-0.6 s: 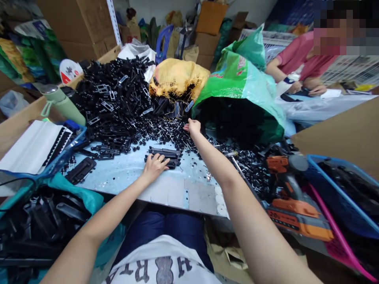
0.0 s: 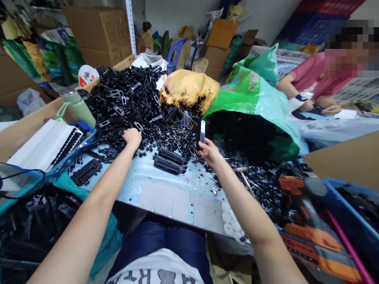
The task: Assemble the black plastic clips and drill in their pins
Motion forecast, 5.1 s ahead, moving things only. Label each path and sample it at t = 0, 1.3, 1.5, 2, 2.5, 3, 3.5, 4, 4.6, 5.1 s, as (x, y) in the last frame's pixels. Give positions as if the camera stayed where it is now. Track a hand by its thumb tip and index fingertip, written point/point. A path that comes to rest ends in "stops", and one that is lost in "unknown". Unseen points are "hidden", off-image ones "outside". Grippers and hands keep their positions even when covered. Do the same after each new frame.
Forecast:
long black plastic clip body: (202, 134) (189, 198) (187, 201) (184, 191) (179, 200) (174, 199) (186, 207) (204, 198) (209, 198) (209, 198)
slotted black clip lever: (138, 127) hidden hidden hidden hidden hidden (169, 209) (158, 201) (185, 216) (371, 215)
left hand: (139, 132)/(133, 132) (181, 195)/(184, 184) (179, 190)/(184, 179) (182, 200)/(187, 186) (173, 192)/(170, 183) (179, 199)/(180, 207) (166, 204)/(157, 212) (151, 197)/(147, 202) (182, 223)/(179, 220) (186, 211)/(184, 195)
right hand: (198, 143)/(202, 138) (187, 192)/(180, 179) (189, 193)/(182, 179) (189, 198)/(184, 180) (191, 171)/(189, 164) (187, 198)/(180, 181) (185, 219)/(178, 200) (199, 210)/(197, 189) (190, 229)/(187, 225) (358, 216)/(358, 215)

